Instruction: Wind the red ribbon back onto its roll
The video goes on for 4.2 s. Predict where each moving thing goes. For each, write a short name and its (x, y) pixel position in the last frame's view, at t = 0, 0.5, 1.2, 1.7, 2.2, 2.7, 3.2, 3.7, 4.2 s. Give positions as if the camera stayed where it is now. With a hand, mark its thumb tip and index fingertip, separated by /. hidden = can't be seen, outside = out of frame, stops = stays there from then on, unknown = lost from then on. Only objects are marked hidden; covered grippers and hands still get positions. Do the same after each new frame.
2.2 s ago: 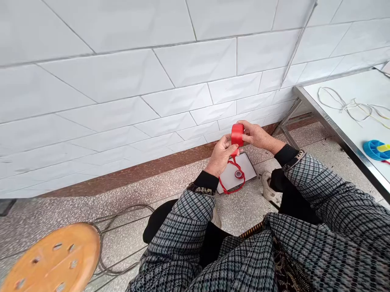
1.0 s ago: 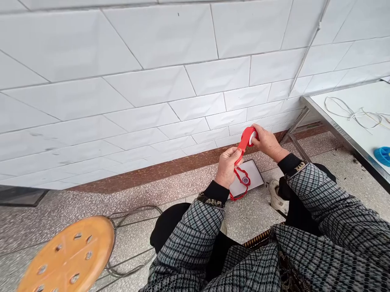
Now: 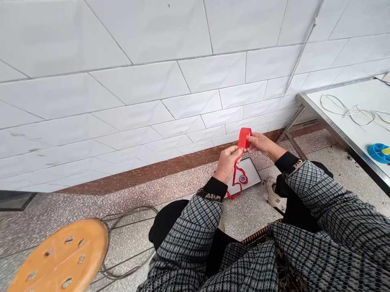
large red ribbon roll: (245, 137) (247, 133) (249, 133) (246, 138) (244, 140) (250, 135) (253, 131) (279, 109) (248, 132)
left hand: (247, 147)/(245, 153) (249, 145)/(247, 147) (248, 146)/(242, 150) (248, 150)/(243, 139) (246, 151)/(241, 142) (242, 148)/(238, 147) (240, 160)/(240, 163) (234, 194)/(235, 192) (234, 140)/(235, 141)
right hand: (244, 140)/(243, 140) (244, 137)/(244, 138) (245, 135)/(247, 137) (240, 138)/(242, 143) (239, 142)/(238, 143) (247, 137)/(246, 130) (248, 128)/(245, 122) (276, 108)/(272, 108) (247, 133)/(242, 119)

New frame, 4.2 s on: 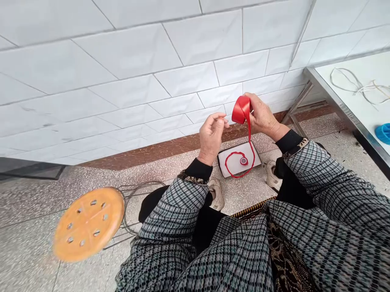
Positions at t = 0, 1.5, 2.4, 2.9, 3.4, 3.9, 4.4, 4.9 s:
large red ribbon roll: (241, 109) (229, 122) (230, 122) (231, 120) (232, 120) (231, 118) (230, 119) (230, 121)
left hand: (223, 116)/(226, 117) (227, 120)/(218, 132) (228, 122)/(222, 129) (229, 121)/(222, 134) (232, 122)/(224, 135) (232, 126)/(226, 137) (233, 126)/(229, 137) (233, 130)/(221, 113)
right hand: (240, 110)/(236, 96) (236, 122)/(230, 110) (236, 122)/(232, 111) (236, 122)/(232, 110) (232, 121)/(231, 116) (230, 120)/(231, 117) (224, 121)/(227, 123) (221, 120)/(224, 125)

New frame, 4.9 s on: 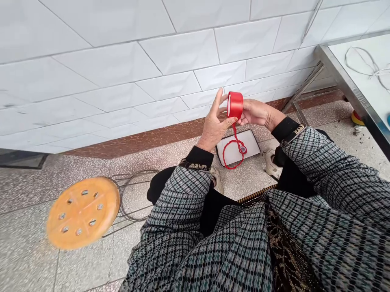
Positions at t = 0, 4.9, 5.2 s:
large red ribbon roll: (235, 105) (234, 148) (231, 138)
small red ribbon spool: (243, 149) (231, 149) (227, 138)
left hand: (239, 114)/(225, 94) (235, 148)/(235, 148) (229, 136)/(233, 137)
right hand: (224, 103)/(227, 109) (241, 143)/(240, 143) (236, 133)/(235, 134)

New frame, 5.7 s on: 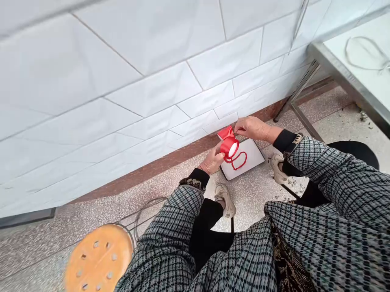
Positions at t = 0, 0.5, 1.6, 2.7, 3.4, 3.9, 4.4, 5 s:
large red ribbon roll: (230, 148) (234, 156) (238, 154) (239, 160) (169, 148) (198, 133) (214, 128) (231, 122)
small red ribbon spool: (225, 135) (226, 145) (227, 144) (235, 145) (249, 162) (241, 166) stops
left hand: (226, 154)/(232, 141) (232, 166)/(234, 150) (237, 164)/(235, 143) (241, 172)/(236, 140) (172, 163)/(161, 132) (208, 145)/(178, 120) (223, 140)/(200, 114) (235, 137)/(227, 108)
right hand: (237, 131)/(235, 134) (239, 136)/(238, 138) (241, 137)/(240, 141) (238, 143)/(237, 137) (249, 162)/(247, 160) (214, 113)/(218, 121) (213, 114)/(220, 123) (232, 124)/(226, 113)

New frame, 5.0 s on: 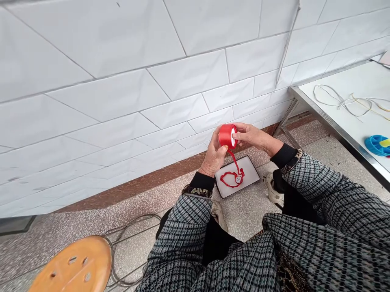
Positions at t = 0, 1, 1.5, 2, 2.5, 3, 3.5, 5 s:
large red ribbon roll: (228, 135) (234, 136) (238, 131) (242, 130) (244, 132) (244, 132) (242, 141) (246, 140)
left hand: (229, 146)/(225, 126) (237, 149)/(226, 129) (237, 144)/(231, 143) (236, 144)/(238, 143) (240, 154)/(236, 149) (233, 144)/(239, 143) (233, 145)/(236, 148) (226, 142)/(222, 151)
right hand: (229, 137)/(224, 129) (232, 139)/(229, 132) (240, 131)/(233, 121) (244, 130)/(235, 120) (246, 132)/(237, 124) (247, 132)/(237, 125) (249, 137)/(236, 137) (252, 136)/(240, 135)

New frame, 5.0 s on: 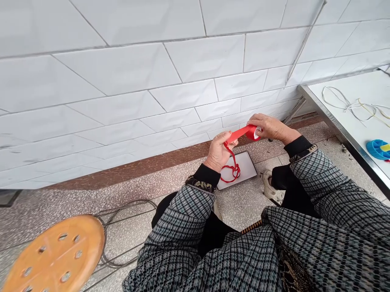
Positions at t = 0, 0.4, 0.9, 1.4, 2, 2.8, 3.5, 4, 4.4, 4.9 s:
large red ribbon roll: (253, 132) (255, 126) (254, 135) (253, 132) (252, 126) (249, 122) (244, 125) (243, 129) (240, 132) (243, 129)
left hand: (235, 130)/(229, 139) (245, 138)/(241, 136) (245, 135)/(241, 142) (244, 136)/(235, 148) (256, 142)/(252, 149) (255, 138)/(254, 141) (250, 134)/(246, 143) (247, 140)/(237, 146) (244, 140)/(233, 148) (242, 136)/(234, 143)
right hand: (258, 130)/(246, 128) (259, 127)/(248, 116) (258, 135)/(245, 126) (257, 133)/(249, 127) (255, 126)/(247, 120) (242, 121)/(245, 124) (239, 126)/(238, 128) (236, 130)/(236, 135) (237, 136)/(235, 127) (246, 131)/(236, 122)

